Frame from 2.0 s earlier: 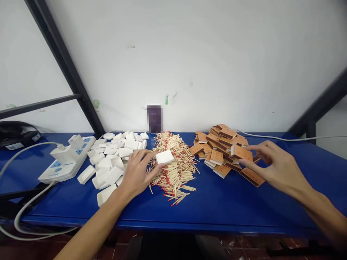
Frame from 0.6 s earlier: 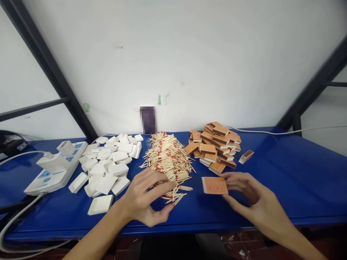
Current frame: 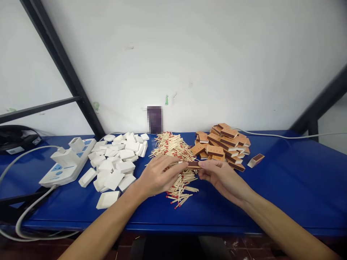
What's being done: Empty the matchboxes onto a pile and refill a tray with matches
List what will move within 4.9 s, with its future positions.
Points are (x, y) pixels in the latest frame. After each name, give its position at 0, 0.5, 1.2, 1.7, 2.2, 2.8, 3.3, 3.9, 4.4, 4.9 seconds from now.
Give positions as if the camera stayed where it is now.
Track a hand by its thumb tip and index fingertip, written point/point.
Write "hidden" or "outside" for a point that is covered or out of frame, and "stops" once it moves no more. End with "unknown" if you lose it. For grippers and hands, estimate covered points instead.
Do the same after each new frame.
orange matchbox sleeve: (192, 165) (185, 161) (179, 159) (187, 151) (215, 163) (251, 177) stops
white matchbox tray: (190, 173) (175, 163) (169, 162) (167, 157) (166, 152) (156, 140) (134, 198) (138, 180) (106, 122) (189, 173)
left hand: (177, 171)/(187, 165) (177, 170)/(179, 155) (170, 167)/(173, 153) (164, 164)/(165, 153) (163, 159)/(165, 151) (153, 147)/(155, 138) (125, 203)/(132, 189) (131, 184)/(135, 175) (107, 137)/(103, 123) (178, 175)/(194, 161)
right hand: (198, 162)/(198, 168) (190, 163)/(193, 171) (185, 156)/(188, 158) (190, 150)/(197, 156) unknown

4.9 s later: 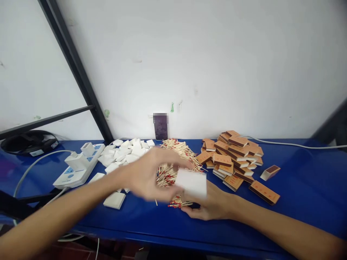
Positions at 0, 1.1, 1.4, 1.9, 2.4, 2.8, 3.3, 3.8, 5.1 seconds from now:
white matchbox tray: (191, 183) (184, 220) (184, 220) (184, 220) (184, 220) (189, 216) (189, 219) (193, 223) (191, 226)
left hand: (179, 185)/(197, 171) (160, 185)/(163, 186) (158, 194)/(159, 197) (158, 192)/(159, 198) (161, 207)/(165, 207) (191, 218)/(188, 208) (188, 212)/(182, 207) (190, 217)/(186, 211) (181, 196)/(189, 196)
right hand: (184, 206)/(185, 204) (193, 198)/(195, 199) (201, 205)/(196, 203) (195, 206)/(196, 209) (198, 204)/(200, 209) (197, 205)/(199, 209) (203, 208)/(205, 211) (196, 204)/(199, 209) (198, 211)/(188, 212)

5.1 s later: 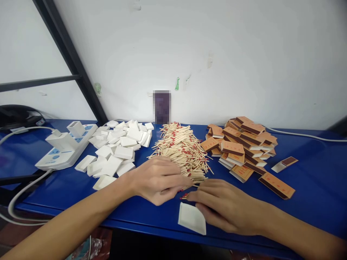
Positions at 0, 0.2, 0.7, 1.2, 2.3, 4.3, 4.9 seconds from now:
small bunch of red-tipped matches: (185, 196) (191, 196) (191, 196) (192, 195) (188, 183) hidden hidden
left hand: (183, 185)/(192, 185) (183, 188)/(187, 189) (182, 184)/(178, 188) (189, 194)/(181, 188) (182, 179)/(180, 174) (185, 117)/(177, 123) (189, 116)/(177, 122)
right hand: (200, 202)/(189, 201) (205, 191)/(202, 194) (205, 187)/(207, 193) (205, 191)/(208, 194) (195, 182)/(193, 184) (193, 178)/(195, 183) (190, 179)/(195, 183)

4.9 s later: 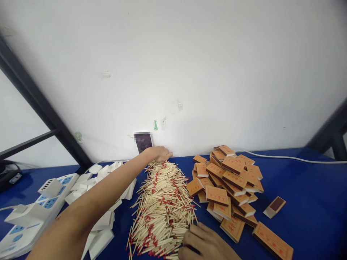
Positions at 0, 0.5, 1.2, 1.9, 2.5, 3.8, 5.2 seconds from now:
small bunch of red-tipped matches: hidden (174, 258) outside outside outside outside outside
left hand: (174, 154)/(164, 158) (175, 157)/(165, 160) (174, 231)/(163, 239) outside outside (167, 256)/outside (158, 258)/outside
right hand: (179, 252)/(185, 257) (178, 254)/(187, 256) outside outside outside (192, 257)/(190, 259) (188, 256)/(179, 257)

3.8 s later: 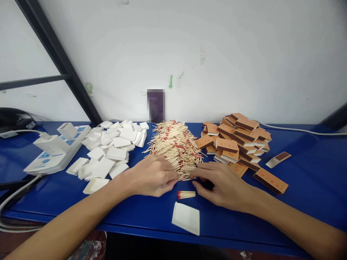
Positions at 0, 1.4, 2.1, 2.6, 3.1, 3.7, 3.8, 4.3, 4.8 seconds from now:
left hand: (175, 179)/(170, 183) (167, 180)/(168, 184) (172, 182)/(171, 185) (172, 183)/(172, 185) (172, 185)/(173, 187) (171, 185)/(172, 187) (170, 185)/(173, 188) (172, 185)/(178, 186) (173, 186)/(175, 187)
right hand: (196, 182)/(194, 184) (193, 181)/(184, 182) (194, 178)/(189, 183) (193, 185)/(185, 187) (193, 183)/(185, 185) (192, 183)/(182, 183) (192, 183)/(183, 184) (192, 183)/(184, 184) (191, 182)/(192, 188)

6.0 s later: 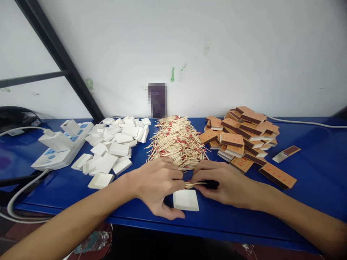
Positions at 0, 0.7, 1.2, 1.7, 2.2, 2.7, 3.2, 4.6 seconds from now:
white matchbox tray: (185, 200) (185, 198) (186, 196) (184, 197) (183, 201) (179, 203) (182, 206) (193, 197)
small bunch of red-tipped matches: (193, 184) (198, 188) (187, 194) (186, 198) (185, 201) (182, 203) (184, 206) (194, 195)
few loose red-tipped matches: hidden hidden (212, 219) (212, 219) (197, 192) (192, 187) (190, 186) (202, 181)
left hand: (185, 216)/(174, 193) (185, 222)/(172, 194) (186, 220)/(171, 190) (182, 216)/(170, 191) (182, 210)/(173, 195) (177, 212)/(171, 198) (180, 215)/(172, 201) (193, 210)/(184, 193)
right hand: (197, 184)/(192, 188) (203, 190)/(198, 192) (197, 194)/(194, 201) (219, 233)/(212, 213) (202, 190)/(205, 193) (196, 185)/(198, 187) (195, 186)/(190, 190) (207, 183)/(213, 187)

